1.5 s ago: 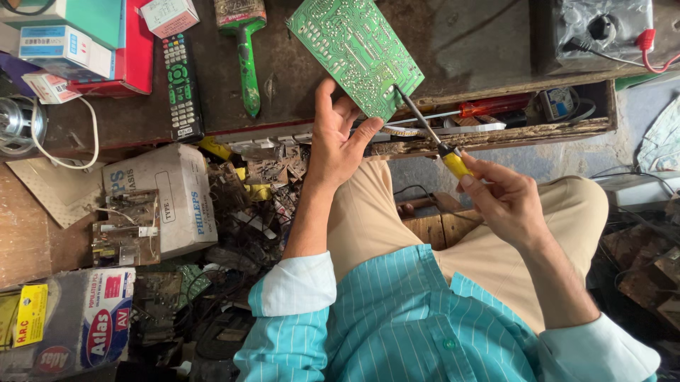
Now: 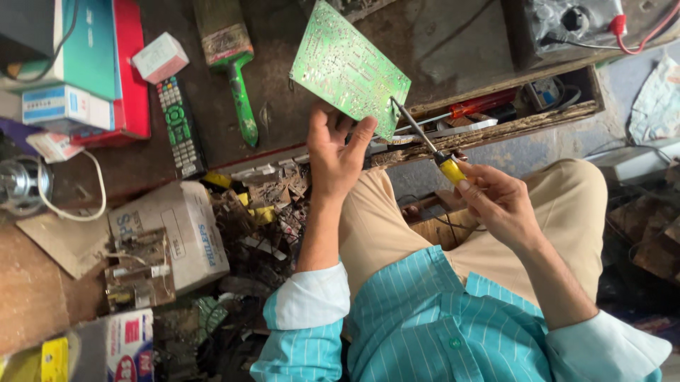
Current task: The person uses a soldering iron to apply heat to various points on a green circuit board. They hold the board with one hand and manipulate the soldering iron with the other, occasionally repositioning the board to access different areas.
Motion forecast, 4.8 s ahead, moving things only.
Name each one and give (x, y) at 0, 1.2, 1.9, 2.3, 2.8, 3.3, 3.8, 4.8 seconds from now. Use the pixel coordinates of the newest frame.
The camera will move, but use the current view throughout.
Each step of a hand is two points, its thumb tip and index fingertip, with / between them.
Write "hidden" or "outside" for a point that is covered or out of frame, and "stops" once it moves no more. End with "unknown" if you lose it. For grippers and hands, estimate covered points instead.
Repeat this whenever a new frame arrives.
green circuit board: (350, 70) (329, 121) (337, 130) (365, 89) (370, 77) (368, 76) (365, 77) (374, 79)
yellow-handled soldering iron: (441, 158) (431, 162) (473, 164) (472, 160) (489, 163) (502, 159) (487, 142) (474, 131)
left hand: (371, 122)/(347, 96) (277, 115)/(279, 86) (313, 123)/(304, 116) (341, 92)/(321, 92) (369, 93)/(312, 58) (405, 104)/(363, 34) (401, 108)/(381, 33) (405, 109)/(394, 31)
right hand: (462, 186)/(457, 166) (457, 189)/(451, 167) (497, 196)/(494, 172) (493, 192)/(491, 169) (508, 195)/(506, 171) (521, 192)/(520, 168) (510, 171)/(509, 147) (495, 160)/(496, 135)

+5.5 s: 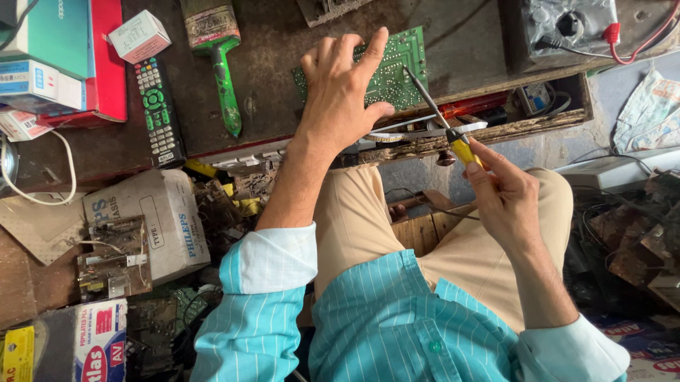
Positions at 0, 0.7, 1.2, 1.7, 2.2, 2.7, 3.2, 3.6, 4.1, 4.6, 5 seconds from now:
yellow-handled soldering iron: (454, 136) (454, 135) (458, 132) (466, 127) (458, 134) (491, 136) (509, 132) (464, 134) (462, 133) (458, 135) (455, 135)
right hand: (472, 167)/(473, 141) (475, 165)/(472, 144) (482, 155)/(471, 136) (487, 156)/(484, 132) (481, 156)/(473, 135) (511, 176)/(511, 146) (523, 169)/(534, 139) (482, 166)/(489, 140) (480, 162)/(480, 140) (475, 163)/(478, 140) (470, 163)/(472, 141)

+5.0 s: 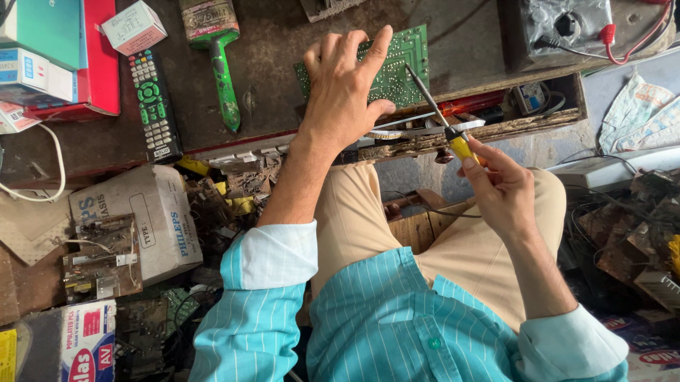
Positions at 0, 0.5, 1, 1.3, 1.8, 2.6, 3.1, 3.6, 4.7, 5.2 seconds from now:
yellow-handled soldering iron: (452, 134) (451, 132) (455, 131) (454, 133) (450, 134) (451, 134) (516, 118) (488, 134) (458, 139) (455, 139)
right hand: (466, 161)/(467, 140) (467, 159)/(466, 138) (470, 160)/(471, 137) (468, 162)/(472, 140) (465, 160)/(466, 141) (465, 158)/(462, 140) (531, 166)/(541, 136) (506, 164)/(514, 141) (479, 173)/(481, 154) (479, 157)/(466, 145)

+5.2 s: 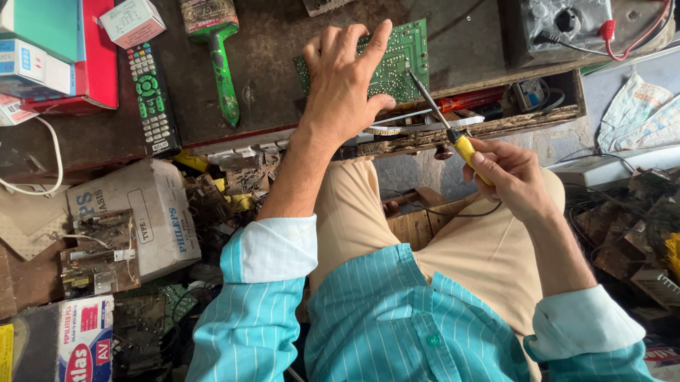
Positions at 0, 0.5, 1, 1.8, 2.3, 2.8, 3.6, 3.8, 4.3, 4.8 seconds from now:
yellow-handled soldering iron: (455, 136) (472, 130) (466, 136) (460, 136) (458, 135) (462, 134) (464, 133) (464, 133) (454, 140) (458, 138)
right hand: (478, 154)/(466, 142) (482, 160)/(483, 141) (476, 173)/(479, 150) (478, 165)/(481, 149) (477, 155)/(468, 141) (478, 164)/(481, 144) (480, 159)/(483, 142) (477, 163)/(480, 145) (472, 166)/(469, 152) (474, 167)/(479, 146)

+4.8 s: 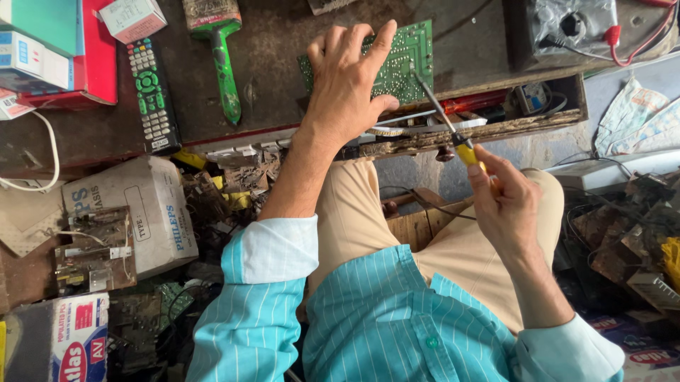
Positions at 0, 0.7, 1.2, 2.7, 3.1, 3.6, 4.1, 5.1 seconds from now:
yellow-handled soldering iron: (459, 140) (457, 140) (460, 143) (522, 169) (532, 172) (547, 173) (553, 161) (570, 166)
green-handled paintbrush: (219, 41) (219, 41) (219, 41) (222, 33) (219, 55) (324, 108) (250, 89) (353, 164)
left hand: (398, 108)/(391, 27) (399, 107)/(393, 26) (399, 107)/(392, 27) (237, 37)/(185, 15) (219, 72)/(214, 40) (312, 119)/(327, 88) (245, 100)/(250, 67) (341, 177)/(358, 157)
right hand: (475, 169)/(479, 148) (473, 168)/(476, 148) (475, 169)/(478, 149) (530, 200)/(537, 182) (537, 203)/(547, 185) (548, 203)/(556, 190) (552, 194)/(562, 182) (568, 199)/(576, 186)

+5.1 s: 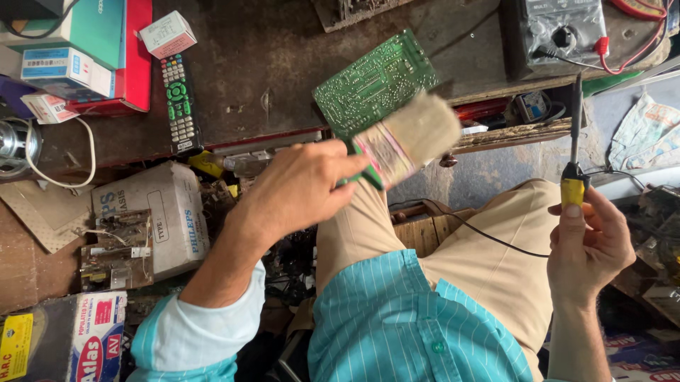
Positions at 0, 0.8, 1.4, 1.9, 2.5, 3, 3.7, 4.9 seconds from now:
yellow-handled soldering iron: (573, 173) (562, 173) (527, 175) (502, 169) (487, 158) (480, 146) (477, 147) (522, 125)
green-handled paintbrush: (359, 168) (227, 44) (220, 47) stops
left hand: (348, 181)/(364, 162) (234, 38)/(215, 11) (398, 118)/(366, 48) (397, 124)/(376, 49) (418, 125)/(373, 48) (416, 125)/(376, 50) (417, 125)/(376, 52) (437, 119)/(396, 43)
right hand: (572, 205)/(580, 193) (564, 205)/(571, 193) (533, 205)/(541, 190) (517, 201)/(521, 180) (504, 186)/(507, 166) (496, 175)/(502, 153) (494, 176)/(498, 155) (549, 148)/(547, 132)

